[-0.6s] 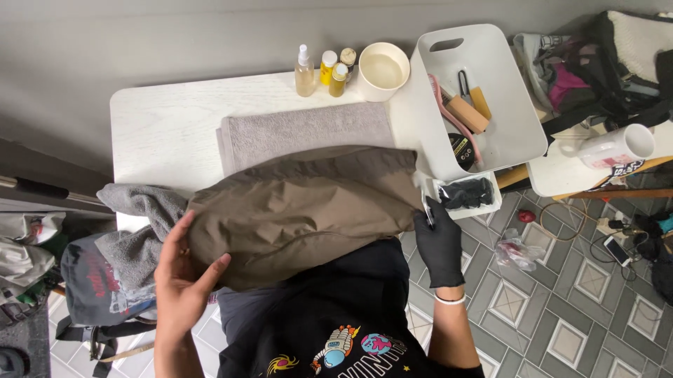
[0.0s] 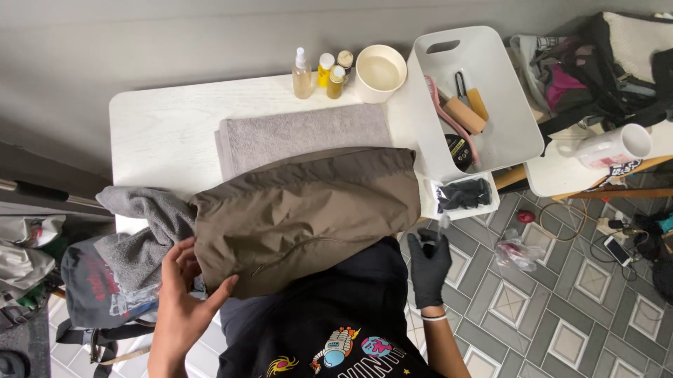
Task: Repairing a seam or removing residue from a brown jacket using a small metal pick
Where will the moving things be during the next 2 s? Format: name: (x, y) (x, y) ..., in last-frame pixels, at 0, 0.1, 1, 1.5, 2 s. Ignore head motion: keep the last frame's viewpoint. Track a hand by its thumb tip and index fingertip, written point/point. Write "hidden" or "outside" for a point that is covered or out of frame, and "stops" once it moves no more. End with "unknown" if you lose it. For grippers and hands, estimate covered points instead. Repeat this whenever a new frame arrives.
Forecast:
brown jacket: (305, 217) (303, 218) (327, 249) (323, 279) (366, 280)
left hand: (233, 280)/(193, 240) (229, 280)/(192, 260) (209, 284)/(205, 277) (241, 285)/(245, 280) (341, 350)/(317, 343)
right hand: (412, 236)/(421, 232) (396, 236)/(416, 219) (475, 247)/(473, 242) (429, 319)/(410, 311) (387, 226)/(388, 159)

